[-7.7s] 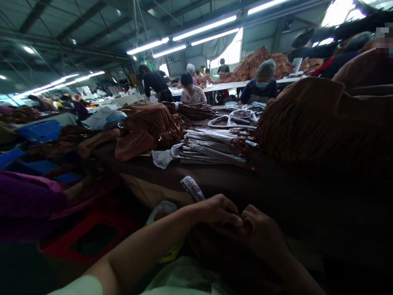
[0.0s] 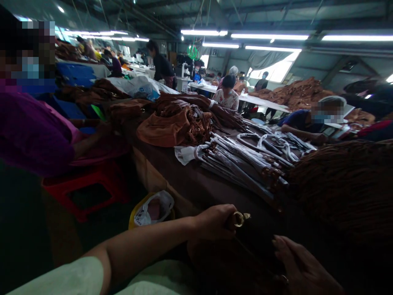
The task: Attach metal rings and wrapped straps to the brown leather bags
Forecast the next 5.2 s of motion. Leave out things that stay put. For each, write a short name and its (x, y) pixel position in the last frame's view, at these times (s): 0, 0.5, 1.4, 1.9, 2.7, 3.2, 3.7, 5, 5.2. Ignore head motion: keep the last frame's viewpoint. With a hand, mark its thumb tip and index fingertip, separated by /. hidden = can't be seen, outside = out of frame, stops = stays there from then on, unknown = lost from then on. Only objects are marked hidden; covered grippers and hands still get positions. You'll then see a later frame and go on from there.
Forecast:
brown leather bag: (230, 258) (227, 262) (232, 263) (232, 264) (229, 264) (229, 265) (221, 262) (245, 273) (245, 276)
gold metal ring: (238, 219) (240, 227) (237, 237) (233, 232) (229, 232) (228, 234) (226, 225) (229, 211) (229, 211)
left hand: (232, 236)/(237, 224) (245, 253)/(243, 228) (246, 239)/(244, 244) (241, 234)/(242, 240) (242, 236)/(241, 243) (242, 240)/(240, 245) (238, 227)/(238, 235) (282, 293)/(279, 268) outside/(273, 280)
right hand: (276, 246)/(274, 240) (248, 226)/(243, 229) (257, 223)/(256, 229) (247, 233)/(246, 241) (244, 230)/(241, 232) (243, 228)/(244, 240) (243, 229)/(243, 239) (315, 290)/(307, 279) outside/(310, 284)

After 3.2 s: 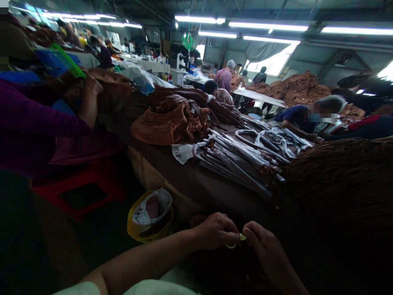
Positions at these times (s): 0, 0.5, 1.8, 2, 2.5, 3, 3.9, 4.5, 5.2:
brown leather bag: (230, 265) (222, 262) (245, 270) (245, 272) (249, 276) (247, 271) (248, 274) (249, 273) (246, 272)
gold metal ring: (232, 241) (229, 231) (235, 218) stops
left hand: (243, 240)/(241, 244) (239, 228)/(238, 234) (280, 288)/(277, 264) (274, 290)/(271, 275) (260, 265)/(265, 261) (254, 277)/(254, 267) (273, 261)/(271, 257) (272, 257)/(269, 259) (258, 260)/(254, 258)
right hand: (243, 228)/(244, 239) (243, 228)/(243, 238) (311, 285)/(303, 273) (315, 289)/(306, 277) (314, 285)/(306, 273) (310, 285)/(303, 274) (280, 274)/(275, 265) (276, 273)/(273, 264) (268, 274)/(262, 261)

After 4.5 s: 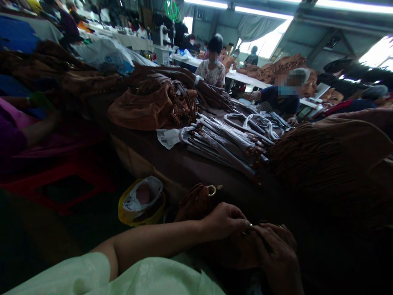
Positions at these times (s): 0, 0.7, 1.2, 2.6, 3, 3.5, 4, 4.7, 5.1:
brown leather bag: (230, 240) (228, 239) (228, 242) (228, 244) (228, 242) (230, 240) (227, 233) (223, 232) (222, 231)
left hand: (250, 224)/(249, 227) (239, 228)/(236, 228) (244, 229)/(239, 229) (241, 232)/(237, 231) (239, 224)/(240, 224) (264, 229)/(259, 228) (272, 235)/(264, 233) (268, 251)/(266, 242) (264, 243)/(263, 245)
right hand: (253, 237)/(252, 230) (247, 239)/(242, 229) (256, 238)/(253, 235) (245, 240)/(243, 232) (247, 236)/(245, 231) (266, 238)/(263, 236) (271, 238)/(269, 234) (271, 242)/(273, 247) (274, 237)/(273, 237)

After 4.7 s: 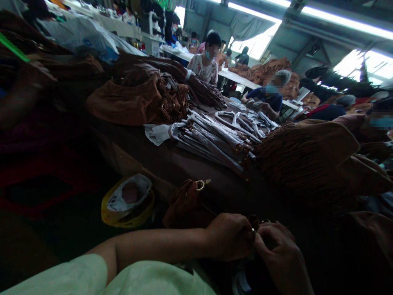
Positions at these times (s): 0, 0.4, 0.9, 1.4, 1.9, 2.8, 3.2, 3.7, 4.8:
brown leather bag: (212, 228) (211, 227) (211, 228) (210, 227) (209, 226) (208, 228) (206, 229) (205, 226) (193, 221)
folded plastic-wrapped strap: (239, 281) (239, 281) (238, 279) (236, 279) (236, 278) (232, 276) (233, 275) (230, 277) hidden
left hand: (253, 243)/(251, 235) (250, 235)/(249, 238) (247, 236)/(247, 236) (249, 230)/(244, 231) (248, 225)/(243, 227) (242, 238)/(241, 236) (237, 244)/(237, 232) (243, 233)/(238, 226) (202, 202)/(200, 190)
right hand: (256, 234)/(257, 239) (259, 229)/(258, 229) (251, 232)/(252, 233) (248, 235)/(247, 237) (255, 230)/(253, 227) (245, 232)/(242, 234) (248, 225)/(250, 227) (246, 230)/(244, 223) (206, 187)/(205, 188)

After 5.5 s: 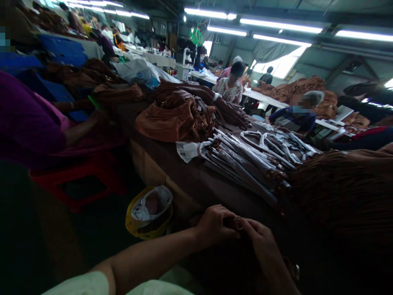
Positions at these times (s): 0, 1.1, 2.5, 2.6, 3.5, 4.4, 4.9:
brown leather bag: (228, 261) (226, 262) (224, 267) (224, 266) (225, 256) (204, 226) (210, 234)
gold metal ring: (238, 223) (240, 228) (239, 232) (239, 232) (238, 232) (238, 232) (240, 227)
plastic-wrapped strap handle: hidden hidden hidden hidden hidden (241, 168) (227, 187)
left hand: (242, 240)/(239, 222) (241, 242)/(237, 222) (241, 247)/(238, 229) (242, 246)/(238, 228) (240, 248)/(237, 230) (240, 248)/(234, 225) (217, 180)/(217, 194)
right hand: (241, 218)/(237, 224) (243, 228)/(237, 231) (242, 225)/(240, 238) (242, 225)/(240, 238) (242, 216)/(245, 221) (228, 163)/(232, 166) (232, 192)/(226, 188)

